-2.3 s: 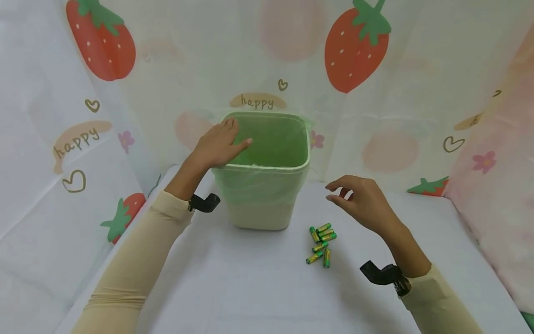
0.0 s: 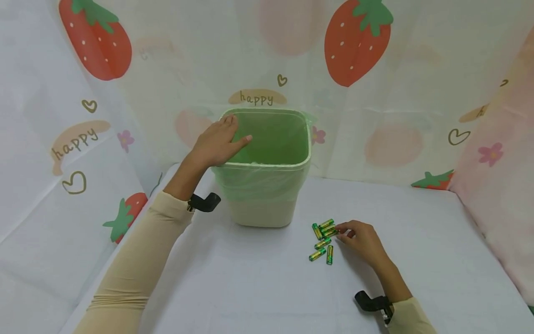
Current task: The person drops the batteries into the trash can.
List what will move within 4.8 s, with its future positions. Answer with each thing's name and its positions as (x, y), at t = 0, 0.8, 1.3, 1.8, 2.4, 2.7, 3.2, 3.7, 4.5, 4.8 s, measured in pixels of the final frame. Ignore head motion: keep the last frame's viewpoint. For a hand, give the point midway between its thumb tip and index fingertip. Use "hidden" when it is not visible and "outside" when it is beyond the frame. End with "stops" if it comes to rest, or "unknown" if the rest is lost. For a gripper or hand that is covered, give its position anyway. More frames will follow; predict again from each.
green and yellow battery: (330, 233) (333, 237) (334, 238) (334, 234) (333, 228) (332, 226) (328, 223) (325, 221) (319, 186) (313, 169)
right hand: (329, 228) (329, 233) (329, 234) (329, 233) (328, 224) (328, 222) (324, 219) (323, 217) (318, 187) (312, 169)

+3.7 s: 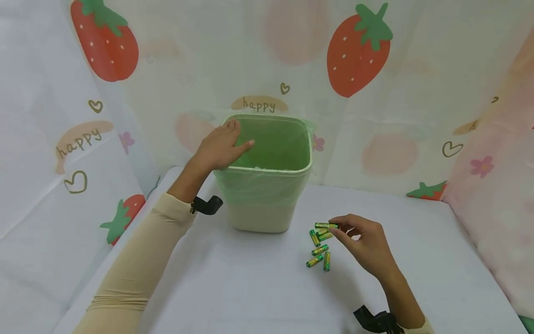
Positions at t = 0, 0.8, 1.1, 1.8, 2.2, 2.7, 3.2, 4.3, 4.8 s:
green and yellow battery: (326, 225) (323, 190) (318, 173) (295, 151) (284, 145) (280, 145) hidden hidden hidden
right hand: (323, 222) (320, 192) (315, 174) (290, 151) (279, 144) (275, 142) (281, 140) (309, 159) (313, 177)

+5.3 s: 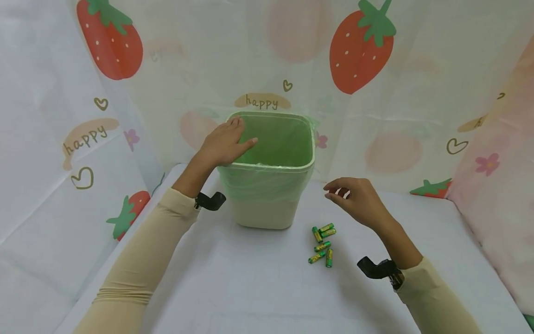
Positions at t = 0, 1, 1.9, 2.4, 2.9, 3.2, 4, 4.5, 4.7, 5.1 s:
green and yellow battery: (328, 233) (328, 233) (328, 233) (329, 232) (330, 235) (331, 234) (336, 225) (334, 220) (334, 219) (330, 218)
right hand: (318, 192) (327, 220) (325, 227) (324, 229) (324, 233) (325, 232) (328, 223) (327, 217) stops

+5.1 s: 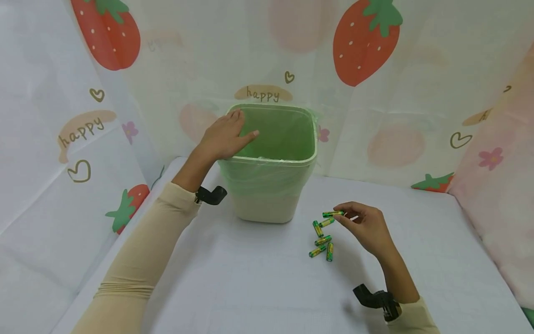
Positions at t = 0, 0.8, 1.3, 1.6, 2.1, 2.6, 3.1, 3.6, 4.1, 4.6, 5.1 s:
green and yellow battery: (333, 213) (333, 200) (335, 183) (331, 172) (319, 152) (302, 140) (289, 134) (278, 149) hidden hidden hidden
right hand: (327, 210) (327, 198) (328, 182) (325, 171) (312, 149) (296, 139) (281, 133) (275, 130) (283, 131) (296, 138) (306, 156)

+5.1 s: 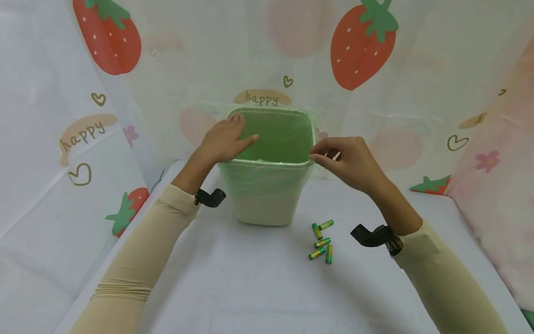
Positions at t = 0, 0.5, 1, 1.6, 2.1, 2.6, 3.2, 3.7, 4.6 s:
right hand: (304, 159) (311, 177) (316, 194) (318, 207) (321, 215) (323, 220) (323, 224) (320, 229) (320, 223)

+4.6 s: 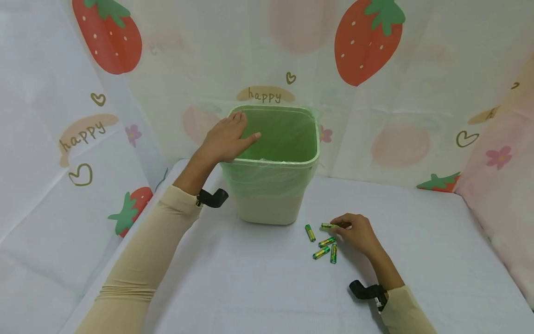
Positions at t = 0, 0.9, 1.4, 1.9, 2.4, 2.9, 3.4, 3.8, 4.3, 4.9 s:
green and yellow battery: (330, 226) (329, 213) (332, 209) (335, 204) (337, 187) (333, 166) (317, 146) (305, 140) (298, 135) (296, 139)
right hand: (324, 222) (324, 210) (325, 209) (330, 206) (331, 189) (327, 167) (313, 149) (301, 144) (294, 138) (291, 135)

